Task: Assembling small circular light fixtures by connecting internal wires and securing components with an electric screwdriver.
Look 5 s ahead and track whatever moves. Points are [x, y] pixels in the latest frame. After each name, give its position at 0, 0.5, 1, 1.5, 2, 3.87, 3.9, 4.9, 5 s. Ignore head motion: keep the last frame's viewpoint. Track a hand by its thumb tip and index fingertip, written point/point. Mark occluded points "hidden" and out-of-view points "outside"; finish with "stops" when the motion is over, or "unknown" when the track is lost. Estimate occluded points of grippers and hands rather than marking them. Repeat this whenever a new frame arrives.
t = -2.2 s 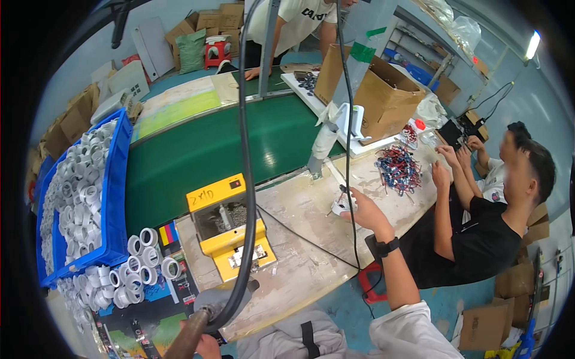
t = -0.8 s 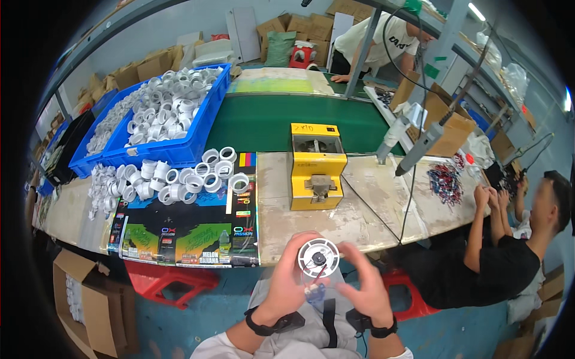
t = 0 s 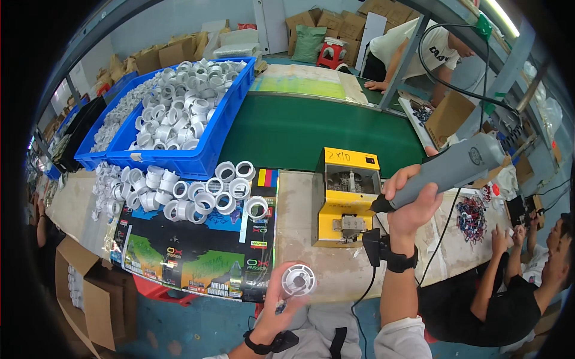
white round light fixture with wired circuit board: [298, 281] [297, 271] [313, 276] [310, 290] [316, 302] [324, 313] stops
grey electric screwdriver: [440, 173] [409, 159] [417, 172] stops
left hand: [308, 298]/[295, 264] [306, 289]/[294, 255] [320, 290]/[311, 256] [317, 307]/[302, 266] [321, 322]/[320, 281] [339, 333]/[334, 292] [340, 333]/[335, 292] [338, 323]/[332, 306] [337, 324]/[328, 309]
right hand: [433, 184]/[425, 148] [411, 174]/[406, 145] [318, 300]/[328, 275] [331, 310]/[330, 302] [337, 326]/[325, 319] [338, 321]/[331, 308] [339, 320]/[331, 308] [334, 320]/[335, 304] [332, 320]/[332, 304]

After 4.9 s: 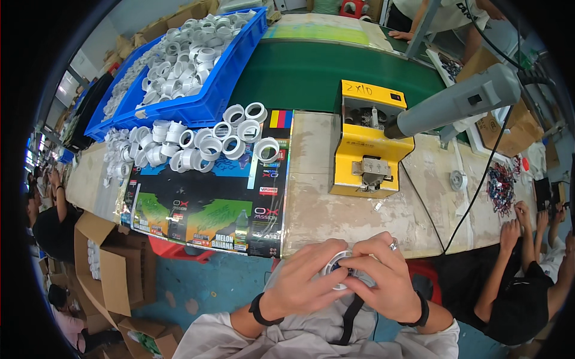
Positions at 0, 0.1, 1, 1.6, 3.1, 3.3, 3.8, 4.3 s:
white round light fixture with wired circuit board: [339, 268] [337, 269] [314, 248] [328, 243] [322, 250] [322, 249] [325, 247] [331, 252]
grey electric screwdriver: [454, 103] [454, 103] [460, 160] [471, 221] [471, 195] [492, 212] [470, 228] [468, 275]
left hand: [350, 288]/[344, 266] [349, 289]/[340, 269] [322, 267]/[312, 248] [337, 266]/[326, 244] [330, 269]/[322, 253] [331, 270]/[321, 252] [336, 269]/[324, 250] [340, 276]/[330, 252]
right hand: [345, 283]/[348, 265] [343, 283]/[345, 264] [462, 185]/[439, 130] [479, 257]/[457, 162] [473, 234]/[456, 152] [516, 252]/[473, 168] [479, 270]/[446, 186] [468, 323]/[467, 234]

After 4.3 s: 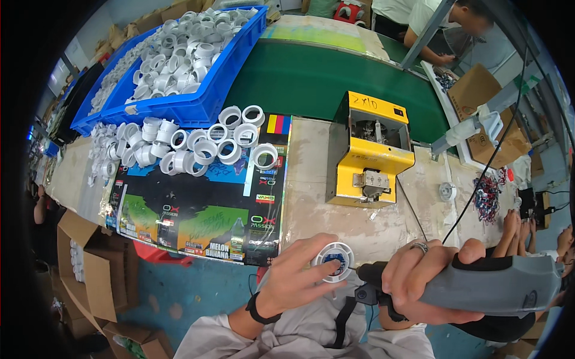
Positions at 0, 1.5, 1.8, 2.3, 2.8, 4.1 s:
white round light fixture with wired circuit board: [334, 262] [341, 270] [337, 267] [339, 266] [347, 268] [336, 263]
grey electric screwdriver: [472, 283] [474, 280] [478, 252] [482, 262] [475, 269] [489, 272]
left hand: [342, 285]/[334, 263] [345, 292]/[340, 271] [342, 289]/[338, 268] [345, 287]/[339, 265] [355, 289]/[346, 265] [345, 283]/[336, 261]
right hand: [471, 322]/[473, 251] [484, 309]/[459, 254] [494, 291]/[498, 198] [507, 309]/[493, 215] [501, 312]/[473, 231] [489, 314]/[511, 217]

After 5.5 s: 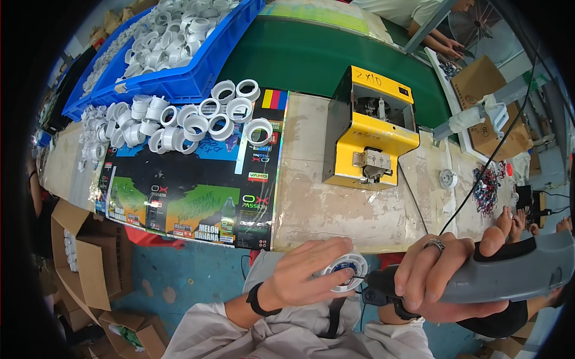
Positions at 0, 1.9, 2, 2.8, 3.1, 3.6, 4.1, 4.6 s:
white round light fixture with wired circuit board: [346, 273] [348, 262] [347, 262] [341, 262] [338, 259] [215, 186] [187, 162] [187, 162]
grey electric screwdriver: [490, 274] [479, 273] [478, 274] [490, 280] [484, 277] [453, 219] [515, 225] [515, 225]
left hand: [350, 283]/[348, 269] [354, 286]/[349, 260] [354, 286]/[350, 260] [344, 283]/[343, 255] [345, 280]/[338, 253] [225, 196]/[206, 172] [225, 209]/[223, 199] [233, 207]/[225, 194]
right hand: [504, 309]/[498, 232] [486, 316]/[478, 224] [484, 316]/[477, 226] [507, 313]/[508, 241] [485, 308]/[479, 240] [392, 235]/[411, 184] [492, 235]/[502, 230] [441, 176]/[448, 160]

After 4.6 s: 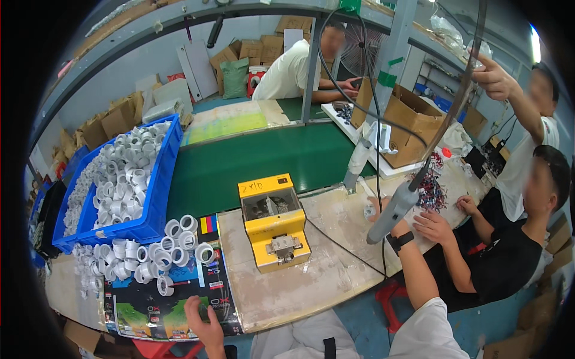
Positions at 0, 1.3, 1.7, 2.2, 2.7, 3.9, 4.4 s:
white round light fixture with wired circuit board: [371, 211] [250, 306] [234, 307] [214, 306] [222, 319] [232, 303] [242, 312]
left hand: [209, 310]/[199, 302] [254, 323]/[247, 296] [244, 309]/[237, 291] [230, 315]/[208, 291] [251, 323]/[227, 297] [244, 314]/[231, 291] [262, 323]/[239, 298]
right hand: [372, 213]/[371, 196] [274, 331]/[260, 326] [259, 330]/[249, 328] [267, 339]/[253, 336] [239, 334]/[227, 333] [486, 120]/[483, 115] [493, 138]/[489, 132]

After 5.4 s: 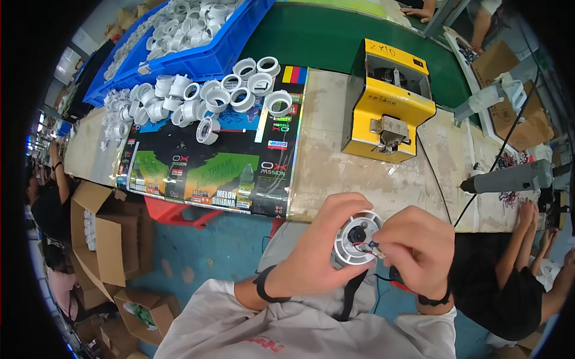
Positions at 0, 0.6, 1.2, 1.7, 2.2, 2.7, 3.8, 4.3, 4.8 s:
white round light fixture with wired circuit board: [359, 238] [354, 237] [359, 239] [360, 240] [356, 245] [363, 245] [345, 224] [324, 207] [313, 194]
grey electric screwdriver: [508, 179] [508, 179] [508, 179] [508, 179] [508, 179] [508, 179] [513, 158] [440, 80] [481, 109]
left hand: [370, 264]/[368, 204] [365, 258]/[368, 207] [366, 260]/[371, 208] [369, 266]/[372, 208] [366, 265]/[371, 212] [367, 265]/[358, 241] [351, 250]/[347, 223] [335, 233]/[324, 204] [323, 216]/[315, 195]
right hand: [376, 251]/[376, 237] [376, 260]/[382, 240] [388, 248]/[394, 227] [369, 255]/[368, 233] [362, 252]/[360, 231] [362, 262]/[365, 236] [506, 167]/[526, 169] [494, 144]/[457, 84] [481, 123]/[491, 121]

